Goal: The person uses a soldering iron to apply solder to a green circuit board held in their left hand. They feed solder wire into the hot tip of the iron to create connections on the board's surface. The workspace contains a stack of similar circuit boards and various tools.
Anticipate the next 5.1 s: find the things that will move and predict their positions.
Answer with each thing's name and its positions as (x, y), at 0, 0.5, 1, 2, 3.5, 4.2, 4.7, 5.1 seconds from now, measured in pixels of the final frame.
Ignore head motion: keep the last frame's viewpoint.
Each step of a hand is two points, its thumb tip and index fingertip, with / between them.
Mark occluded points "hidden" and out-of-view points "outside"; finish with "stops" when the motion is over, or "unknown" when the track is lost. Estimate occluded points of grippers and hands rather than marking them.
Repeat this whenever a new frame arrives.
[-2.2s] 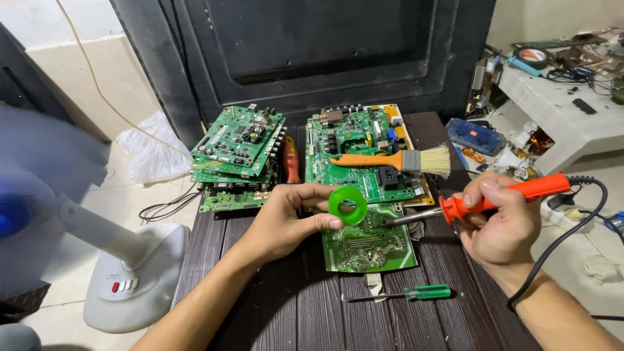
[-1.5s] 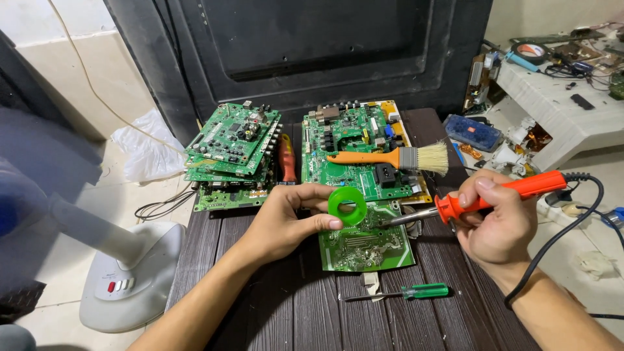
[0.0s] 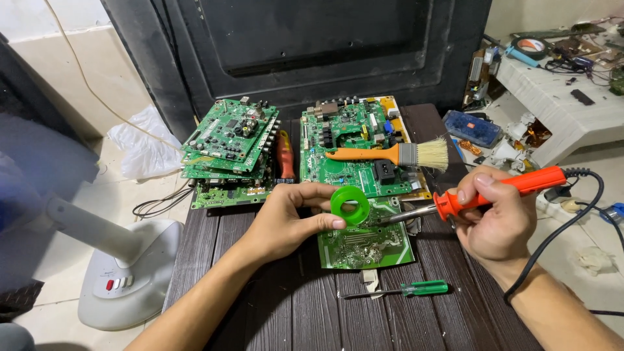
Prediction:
green solder spool: (350, 206) (351, 205) (352, 205) (356, 206) (298, 223) stops
left hand: (346, 227)/(351, 196) (348, 227)/(351, 199) (348, 226)/(352, 197) (352, 227)/(354, 198) (369, 298)/(366, 238) (381, 305)/(372, 237) stops

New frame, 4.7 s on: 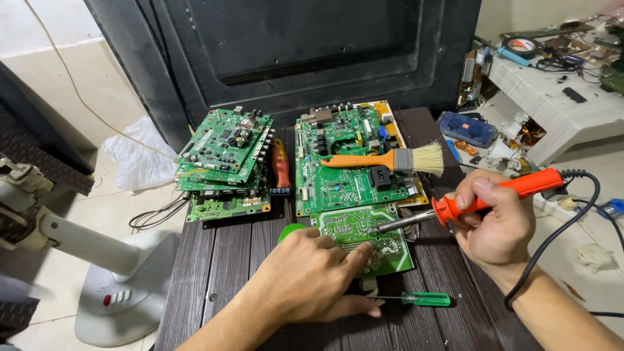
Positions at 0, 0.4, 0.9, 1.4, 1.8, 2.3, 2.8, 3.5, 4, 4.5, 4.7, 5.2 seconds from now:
orange soldering iron: (468, 203) (468, 203) (469, 202) (470, 202) (469, 202) (470, 203) (465, 203) (467, 202) (469, 201) (475, 197) (477, 197) (483, 194)
left hand: (381, 314)/(366, 244) (380, 313)/(365, 242) (382, 315)/(365, 241) (382, 314)/(365, 242) (383, 314)/(366, 241) (383, 314)/(365, 240) (383, 314)/(365, 241) (382, 315)/(366, 240) (381, 315)/(367, 240) (381, 314)/(366, 239) (381, 315)/(366, 241) (359, 272)/(345, 209)
right hand: (483, 187)/(463, 205) (482, 186)/(462, 205) (482, 188)/(463, 204) (485, 186)/(465, 206) (482, 185)/(465, 205) (485, 185)/(466, 204) (482, 184)/(462, 204) (485, 184)/(464, 204) (486, 184)/(466, 204) (495, 183)/(476, 199) (497, 183)/(476, 199) (508, 183)/(482, 193)

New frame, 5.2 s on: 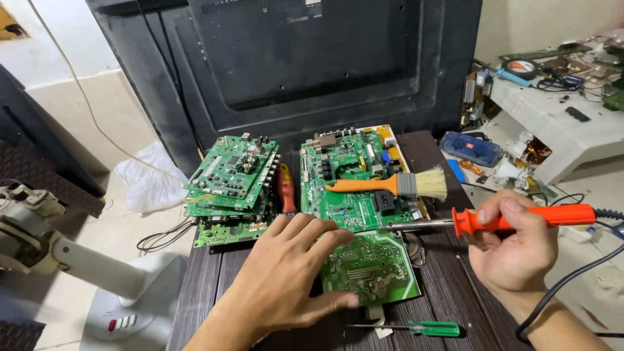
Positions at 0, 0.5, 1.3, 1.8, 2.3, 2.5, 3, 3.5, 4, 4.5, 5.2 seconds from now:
orange soldering iron: (487, 220) (505, 186) (431, 155) (410, 169) (412, 167) (432, 162) (429, 163) (431, 154) (426, 153) (431, 155) (429, 159)
small green circuit board with white traces: (369, 268) (368, 263) (352, 233) (341, 215) (347, 218) (355, 250) (364, 243) stops
left hand: (365, 303)/(350, 237) (355, 316)/(346, 227) (350, 271)/(327, 208) (347, 260)/(308, 196) (348, 264)/(313, 195) (344, 298)/(334, 218) (356, 295)/(340, 205) (226, 275)/(219, 284) unknown
right hand: (513, 210)/(487, 220) (526, 177)/(501, 182) (392, 195)/(412, 173) (387, 196)/(401, 183) (392, 187)/(403, 181) (413, 178)/(423, 171) (408, 177)/(418, 170) (413, 166)/(421, 159) (409, 165)/(416, 158) (414, 167)/(420, 162) (413, 170)/(419, 165)

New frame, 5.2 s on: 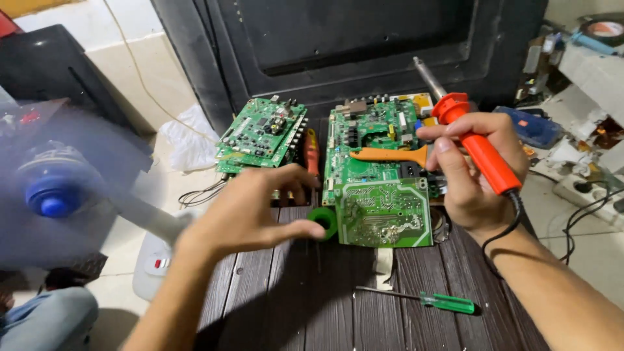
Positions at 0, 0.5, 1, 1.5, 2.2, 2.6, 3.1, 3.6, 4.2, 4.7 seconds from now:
orange soldering iron: (464, 125) (463, 128) (464, 127) (463, 128) (421, 141) (421, 142) (464, 116) (510, 100) (509, 103) (499, 108)
thin piece of solder wire: hidden hidden hidden hidden hidden hidden (381, 165) (371, 156) (388, 142) (391, 154)
left hand: (321, 244)/(318, 199) (289, 283)/(292, 288) (304, 282)/(303, 280) (318, 246)/(319, 253) (364, 177)/(351, 170) (368, 180)/(356, 174) (356, 179)/(363, 178) (338, 169)/(343, 168) (347, 176)/(347, 155) (351, 180)/(349, 167)
right hand: (445, 136)/(452, 130) (443, 141)/(451, 135) (445, 140)/(452, 134) (441, 142)/(447, 137) (382, 188)/(413, 154) (380, 186)/(415, 155) (413, 148)/(458, 128) (442, 129)/(501, 111) (441, 133)/(505, 111) (437, 141)/(499, 113)

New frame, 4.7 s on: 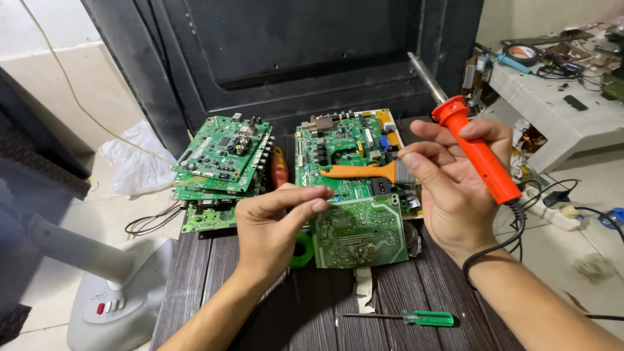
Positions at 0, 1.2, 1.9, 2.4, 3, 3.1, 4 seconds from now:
orange soldering iron: (462, 128) (367, 169) (390, 158) (468, 175) (444, 197) stops
small green circuit board with white traces: (360, 232) (357, 236) (372, 227) stops
left hand: (326, 204)/(323, 190) (299, 187)/(307, 181) (319, 213)/(320, 204) (309, 205)/(309, 205) (317, 212)/(317, 212) (319, 213)/(319, 212) (322, 212)/(323, 211)
right hand: (407, 160)/(463, 133) (355, 211)/(359, 186) (365, 179)/(370, 173) (498, 157)/(458, 171) (452, 176)/(429, 201) (453, 177)/(430, 201) (450, 183)/(428, 203)

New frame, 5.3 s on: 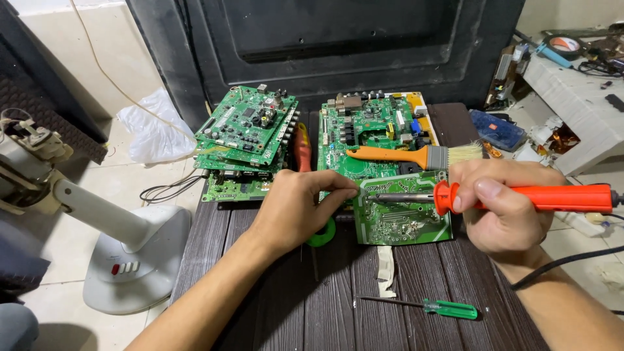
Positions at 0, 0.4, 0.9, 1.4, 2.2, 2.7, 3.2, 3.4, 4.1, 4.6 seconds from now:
right hand: (484, 187)/(463, 206) (478, 201)/(459, 210) (480, 193)/(461, 205) (483, 193)/(461, 204) (485, 191)/(464, 202) stops

